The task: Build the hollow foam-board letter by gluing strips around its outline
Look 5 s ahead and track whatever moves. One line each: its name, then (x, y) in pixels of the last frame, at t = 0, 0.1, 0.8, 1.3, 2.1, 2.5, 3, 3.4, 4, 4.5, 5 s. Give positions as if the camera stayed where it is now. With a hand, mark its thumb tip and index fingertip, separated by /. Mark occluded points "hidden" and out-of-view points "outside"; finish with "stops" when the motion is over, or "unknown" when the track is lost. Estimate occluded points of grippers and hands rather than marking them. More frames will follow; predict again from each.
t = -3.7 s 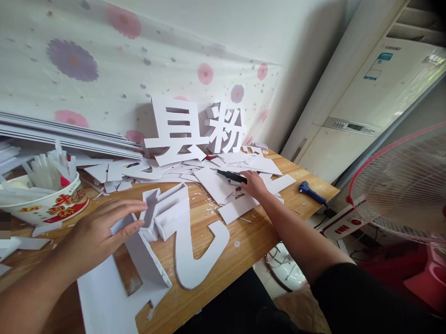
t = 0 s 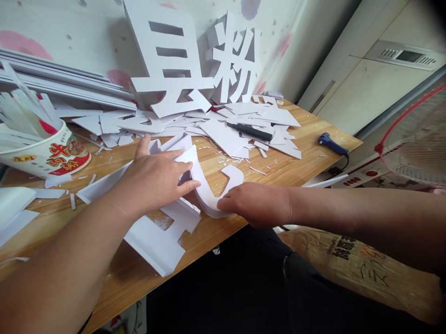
long white foam strip: (223, 213) (223, 213) (220, 212) (239, 203) (235, 204) (234, 198) (237, 201) (231, 193) (238, 195) (238, 190) (236, 193)
right hand: (243, 210)/(226, 217) (241, 210)/(226, 214) (226, 201)/(223, 206) (260, 192)/(261, 176) (240, 196)/(246, 182) (242, 185)/(243, 179) (241, 179)/(240, 177) (243, 180)/(230, 153) (243, 167)/(233, 142) (237, 163)/(226, 149) (242, 164)/(228, 152)

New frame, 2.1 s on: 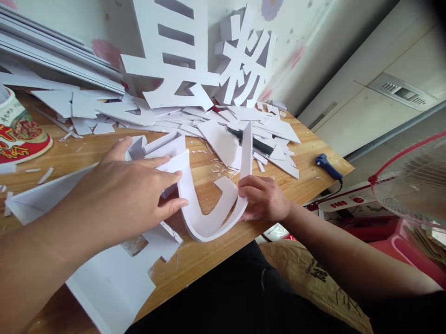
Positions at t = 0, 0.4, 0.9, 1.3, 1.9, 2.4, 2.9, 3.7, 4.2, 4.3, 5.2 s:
long white foam strip: (226, 229) (226, 221) (227, 221) (223, 216) (230, 217) (232, 211) (229, 215) stops
right hand: (234, 221)/(242, 202) (238, 209)/(239, 198) (237, 199)/(236, 195) (240, 203)/(229, 167) (240, 183)/(233, 154) (235, 178)/(225, 160) (239, 181)/(227, 165) (236, 183)/(222, 161) (235, 184)/(220, 165) stops

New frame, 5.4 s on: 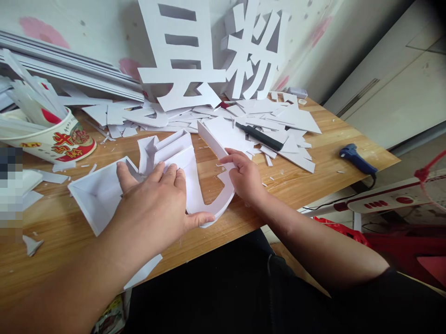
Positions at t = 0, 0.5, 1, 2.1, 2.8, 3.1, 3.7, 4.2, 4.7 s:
long white foam strip: (224, 204) (224, 203) (229, 201) (230, 197) (220, 169) (222, 196) (219, 198) (215, 205) (213, 208)
left hand: (208, 202)/(184, 174) (207, 207)/(184, 175) (206, 209)/(184, 176) (204, 211)/(184, 176) (271, 224)/(257, 179) (258, 210)/(258, 172) (247, 197)/(254, 166) (252, 202)/(254, 164) (241, 196)/(244, 169)
right hand: (232, 171)/(219, 164) (231, 210)/(223, 182) (229, 210)/(236, 185) (231, 213)/(235, 188) (231, 191)/(228, 191) (232, 189)/(237, 190) (235, 189)/(230, 186) (241, 193)/(222, 179) (259, 140)/(255, 130)

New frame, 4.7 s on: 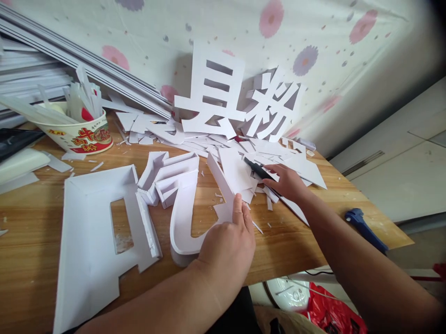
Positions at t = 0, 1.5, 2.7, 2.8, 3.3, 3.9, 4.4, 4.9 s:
black utility knife: (266, 176) (253, 187) (242, 192) (242, 191) (276, 190) (283, 200) stops
long white foam strip: (201, 242) (203, 242) (201, 240) (200, 240) (197, 242) (181, 292) (209, 263) (178, 213)
left hand: (234, 237)/(243, 207) (234, 230)/(245, 207) (233, 229)/(244, 207) (233, 228)/(244, 206) (253, 254)/(286, 237) outside (161, 235)/(155, 256) (160, 195)/(157, 210)
right hand: (265, 180)/(263, 169) (246, 193)/(253, 189) (242, 200)/(248, 197) (243, 201)/(248, 199) (285, 192)/(281, 183) unknown

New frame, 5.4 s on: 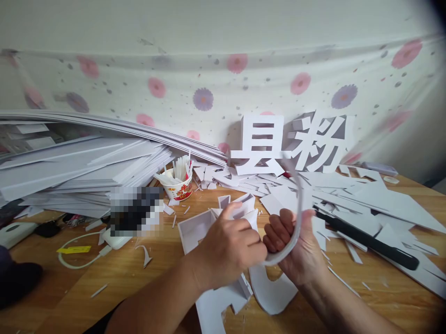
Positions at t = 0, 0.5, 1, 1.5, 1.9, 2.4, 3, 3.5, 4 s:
long white foam strip: (279, 257) (286, 249) (292, 216) (308, 216) (310, 221) (318, 208) (301, 227) (272, 227) (260, 249)
left hand: (257, 238)/(252, 252) (245, 227)/(244, 235) (234, 203)/(236, 188) (106, 233)/(122, 222) (118, 232)/(133, 222) (199, 219)/(204, 207) (257, 221)/(240, 205) (229, 207)/(239, 200) (223, 202)/(222, 173)
right hand: (315, 207)/(295, 233) (323, 195)/(307, 225) (328, 192)/(320, 186) (345, 189)/(333, 175) (345, 188)/(332, 190) (349, 190)/(340, 183) (307, 231)/(305, 226) (279, 233)/(275, 228) (253, 232)/(257, 229)

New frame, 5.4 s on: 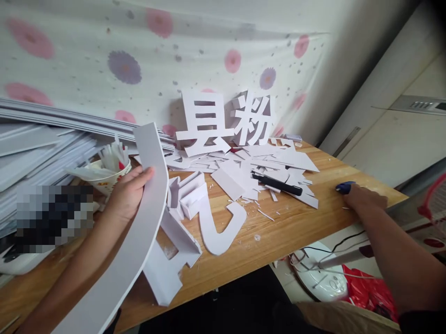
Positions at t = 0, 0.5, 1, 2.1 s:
blue hot glue gun: (345, 188) (362, 168) (233, 157) (234, 169)
right hand: (335, 188)/(342, 188) (336, 175)/(333, 173) (218, 175)/(218, 173) (218, 177)/(223, 178)

